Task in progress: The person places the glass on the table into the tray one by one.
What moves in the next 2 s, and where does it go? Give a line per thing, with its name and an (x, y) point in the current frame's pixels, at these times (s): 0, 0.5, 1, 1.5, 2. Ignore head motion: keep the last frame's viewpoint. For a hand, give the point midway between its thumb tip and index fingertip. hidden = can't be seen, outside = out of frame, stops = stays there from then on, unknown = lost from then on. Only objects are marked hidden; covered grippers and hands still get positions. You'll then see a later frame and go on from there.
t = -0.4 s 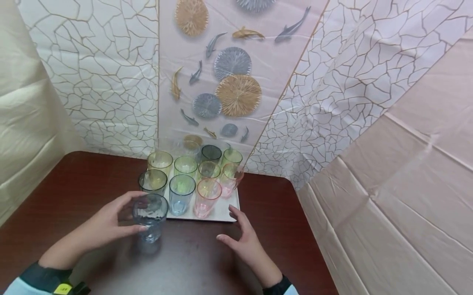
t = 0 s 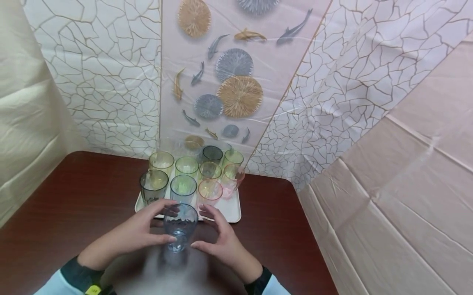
blue-gray translucent glass: (180, 226) (190, 227) (210, 227) (233, 220) (237, 200)
left hand: (184, 219) (194, 222) (158, 221) (125, 215) (126, 213)
right hand: (204, 222) (196, 224) (213, 223) (237, 215) (242, 195)

